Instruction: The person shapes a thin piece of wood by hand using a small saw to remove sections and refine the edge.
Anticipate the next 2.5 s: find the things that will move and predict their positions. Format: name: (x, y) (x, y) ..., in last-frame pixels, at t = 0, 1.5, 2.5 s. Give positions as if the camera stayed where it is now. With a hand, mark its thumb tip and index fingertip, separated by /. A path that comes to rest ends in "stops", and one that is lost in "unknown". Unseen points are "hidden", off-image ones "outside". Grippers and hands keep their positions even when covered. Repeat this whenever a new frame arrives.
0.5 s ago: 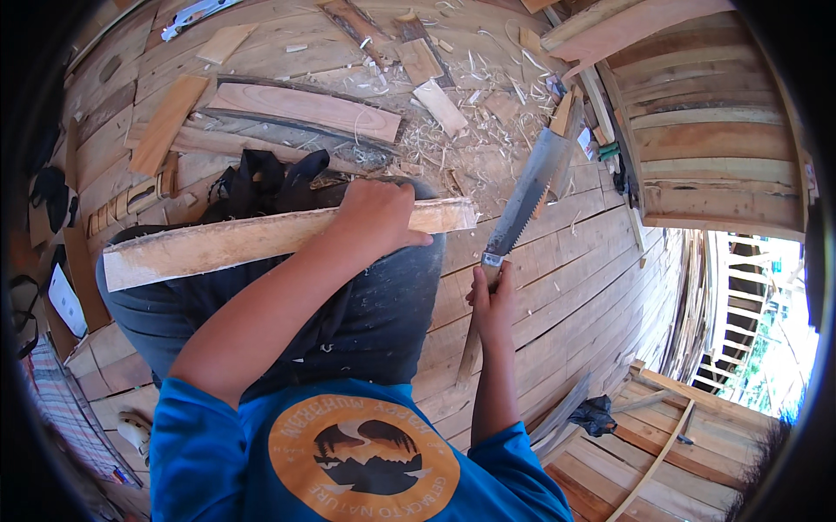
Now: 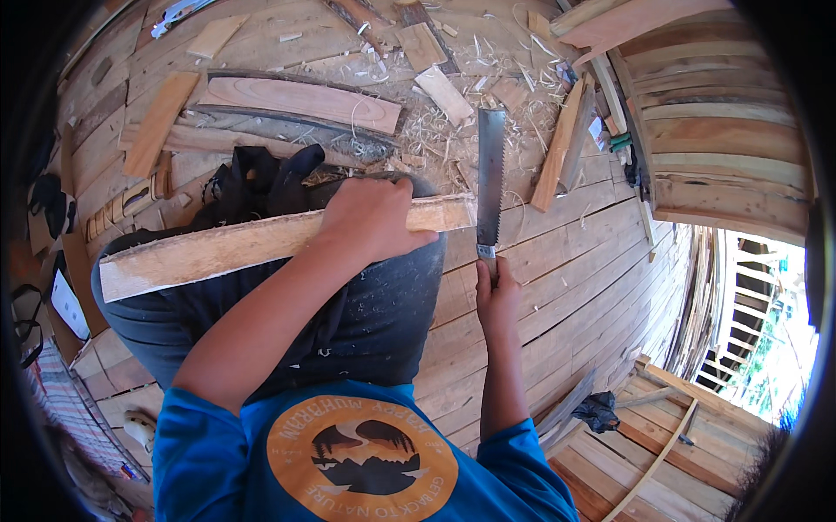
right hand: (479, 264)/(484, 266) (486, 275)/(502, 279) (517, 290)/(527, 279)

